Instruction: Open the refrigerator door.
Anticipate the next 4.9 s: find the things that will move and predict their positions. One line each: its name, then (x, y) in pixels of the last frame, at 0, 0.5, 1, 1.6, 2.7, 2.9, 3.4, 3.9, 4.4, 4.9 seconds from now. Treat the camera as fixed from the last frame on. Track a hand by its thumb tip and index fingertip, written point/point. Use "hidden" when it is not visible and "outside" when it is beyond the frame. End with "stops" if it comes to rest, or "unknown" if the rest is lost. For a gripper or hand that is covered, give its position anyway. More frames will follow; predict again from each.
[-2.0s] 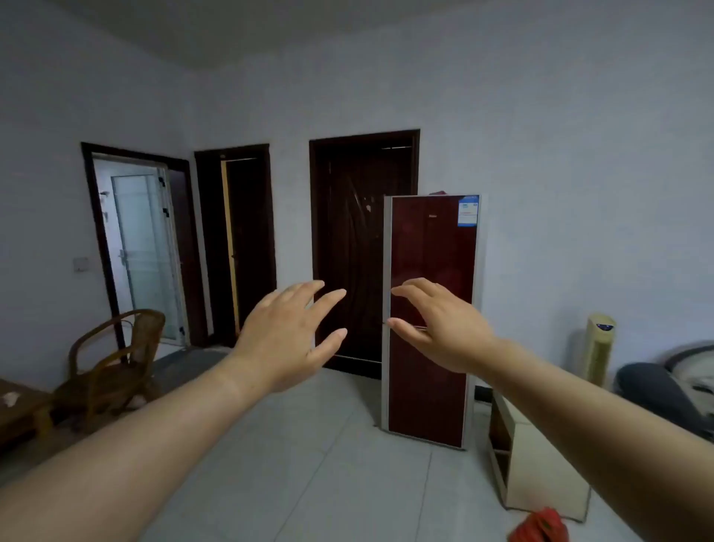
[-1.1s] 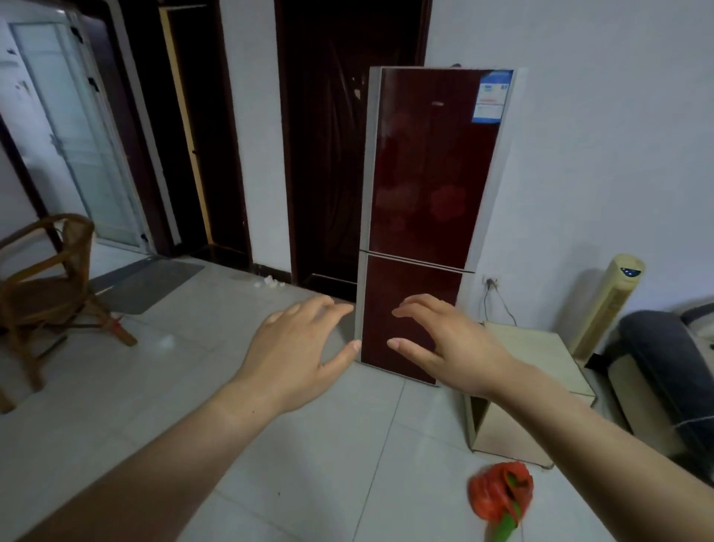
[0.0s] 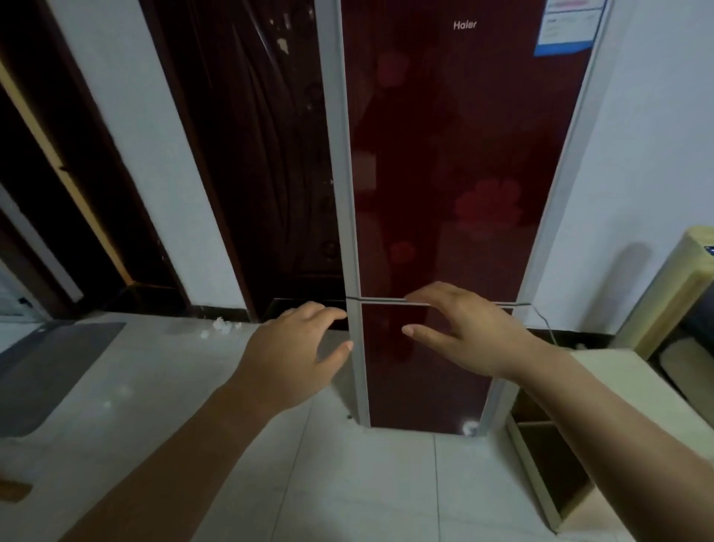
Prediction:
dark red upper refrigerator door: (452, 140) (452, 140) (452, 140) (455, 128) (450, 129) (460, 135) (484, 144) (543, 181) (653, 179) outside
left hand: (354, 340)/(349, 308) (327, 217)/(325, 208) (331, 169)/(326, 149) (341, 159)/(341, 152) (340, 171)/(337, 171) (344, 178)/(341, 181) (392, 238)/(384, 218) (502, 258)/(496, 227) (706, 309)/(654, 270) outside
right hand: (402, 328)/(400, 294) (361, 210)/(365, 185) (359, 180)/(373, 156) (366, 180)/(381, 138) (376, 190)/(386, 155) (382, 198)/(394, 158) (430, 253)/(462, 193) (555, 313)/(592, 259) outside outside

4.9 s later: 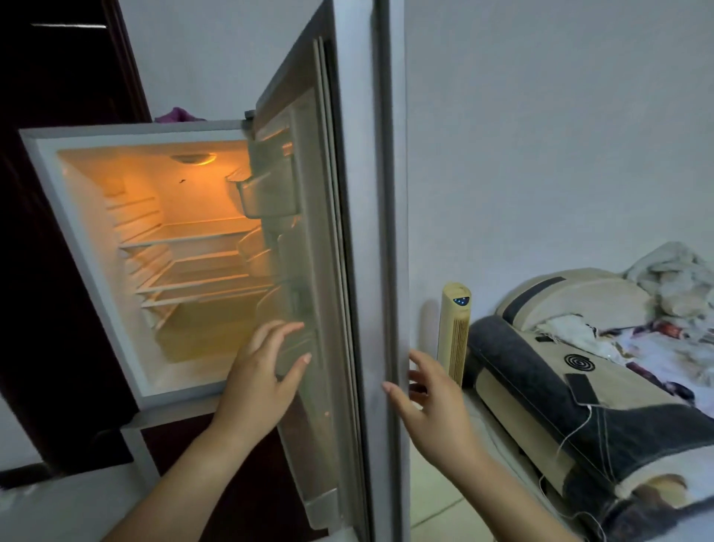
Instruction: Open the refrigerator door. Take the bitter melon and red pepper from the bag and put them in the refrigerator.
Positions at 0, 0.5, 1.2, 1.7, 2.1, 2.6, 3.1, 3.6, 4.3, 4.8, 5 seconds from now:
dark red upper refrigerator door: (324, 279) (358, 271) (375, 293) (406, 350) (406, 350) hidden hidden hidden hidden hidden hidden
left hand: (306, 357)/(304, 328) (359, 353)/(362, 325) (391, 381)/(360, 345) (514, 525)/(478, 496) outside outside outside outside outside outside outside
right hand: (383, 383)/(394, 349) (438, 367)/(454, 328) (498, 401)/(490, 374) (556, 498)/(544, 487) outside outside outside outside outside outside outside

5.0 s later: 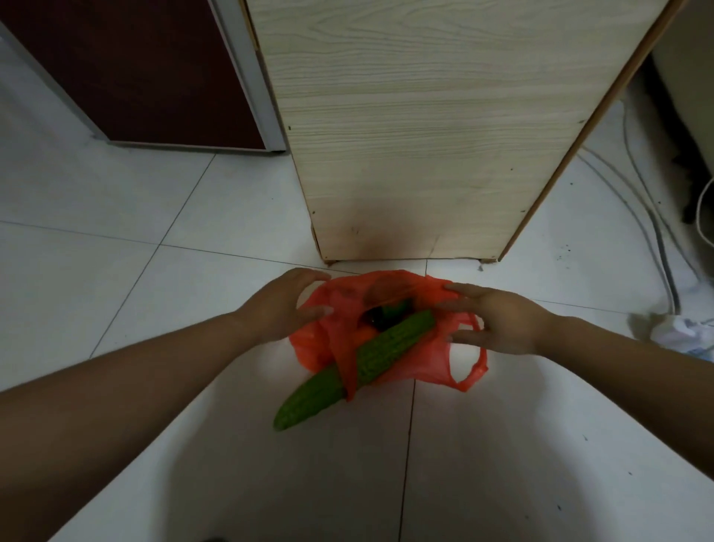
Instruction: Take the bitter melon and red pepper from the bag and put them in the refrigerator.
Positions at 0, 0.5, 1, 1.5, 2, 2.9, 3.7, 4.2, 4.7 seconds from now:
red plastic bag: (379, 332) (382, 331) (381, 330) (407, 302) (421, 303) (419, 323) (418, 326) (418, 326) (444, 323)
green bitter melon: (355, 369) (355, 369) (355, 369) (385, 320) (407, 329) (343, 294) (287, 265) (382, 202) (496, 111)
left hand: (335, 307)/(334, 273) (345, 346)/(351, 290) (334, 315)/(327, 263) (333, 358)/(320, 317) (348, 367)/(349, 323) (303, 308)/(312, 271) (298, 269)/(314, 214) (350, 244)/(271, 108) (430, 286)/(419, 252)
right hand: (447, 334)/(429, 302) (395, 366)/(380, 341) (429, 356)/(418, 290) (462, 324)/(460, 294) (473, 342)/(464, 296) (393, 318)/(385, 262) (330, 301)/(324, 244) (392, 248)/(396, 198) (460, 170)/(493, 117)

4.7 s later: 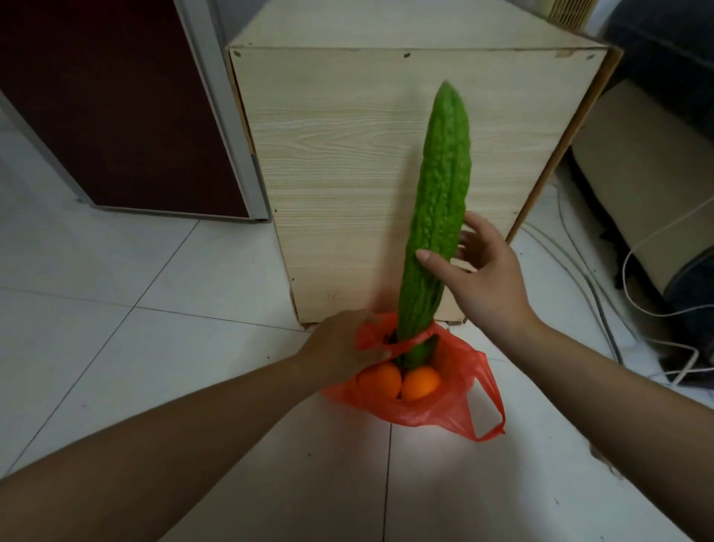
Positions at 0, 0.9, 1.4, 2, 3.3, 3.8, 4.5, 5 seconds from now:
red plastic bag: (413, 386) (403, 370) (412, 349) stops
green bitter melon: (436, 224) (488, 224) (474, 203) (493, 238) (442, 250) hidden hidden hidden
red bell pepper: hidden (366, 351) (366, 346) (367, 342) (357, 256) hidden hidden hidden
left hand: (399, 351)/(389, 319) (329, 318)/(324, 312) (393, 343)/(428, 324) (371, 368)/(361, 305) (379, 272)/(347, 229) unknown
right hand: (418, 254)/(442, 213) (467, 249)/(496, 221) (445, 237)/(479, 209) (469, 278)/(496, 239) (435, 287)/(453, 251) unknown

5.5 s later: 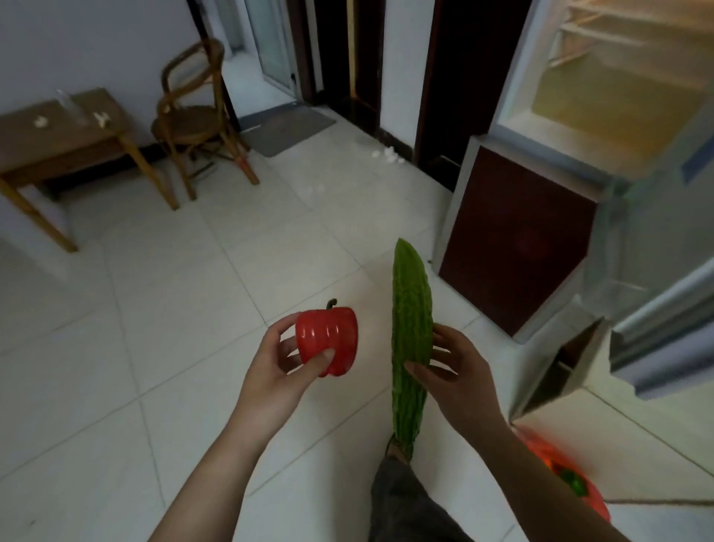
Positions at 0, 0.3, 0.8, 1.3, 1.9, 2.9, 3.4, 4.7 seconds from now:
green bitter melon: (411, 344) (445, 210) (510, 148) (546, 109) (622, 94) (628, 109) (605, 107) (624, 46)
red bell pepper: (327, 340) (391, 207) (451, 140) (498, 88) (578, 78) (573, 102) (547, 108) (564, 59)
translucent crisper drawer: (614, 112) (614, 112) (614, 112) (614, 112) (614, 112) (614, 93) (594, 89) (597, 86)
left hand: (333, 350)/(312, 311) (394, 217)/(376, 186) (452, 149)/(444, 123) (496, 91)/(497, 75) (573, 87)/(584, 67) (568, 108)/(586, 93) (541, 112)/(561, 103) (560, 65)/(562, 49)
right hand: (406, 365)/(420, 327) (439, 231)/(454, 200) (500, 163)/(520, 141) (536, 118)/(557, 104) (610, 103)/(636, 87) (616, 115)/(643, 101) (597, 108)/(626, 99) (620, 54)/(634, 30)

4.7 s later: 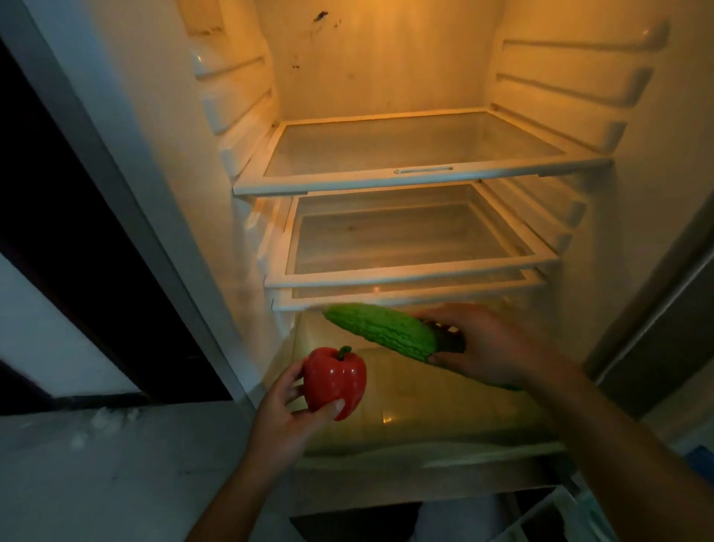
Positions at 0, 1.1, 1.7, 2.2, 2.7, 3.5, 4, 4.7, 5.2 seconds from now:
green bitter melon: (418, 340) (423, 376) (410, 388) (389, 370) (384, 364) (388, 357) stops
red bell pepper: (335, 381) (463, 367) (490, 374) (474, 376) (454, 379) (394, 380) stops
left hand: (344, 408)/(310, 357) (432, 386)/(419, 333) (409, 390)/(405, 367) (390, 378)/(387, 352) (363, 375)/(366, 355) (345, 404)/(335, 385) (342, 403)/(334, 384) (343, 416)/(342, 394) (364, 479)/(377, 441)
right hand: (427, 358)/(408, 310) (462, 377)/(471, 346) (485, 387)/(500, 351) (471, 390)/(482, 354) (451, 390)/(462, 357) (389, 399)/(391, 371) (388, 394)/(391, 364) (426, 398)/(441, 365) (418, 521)/(441, 478)

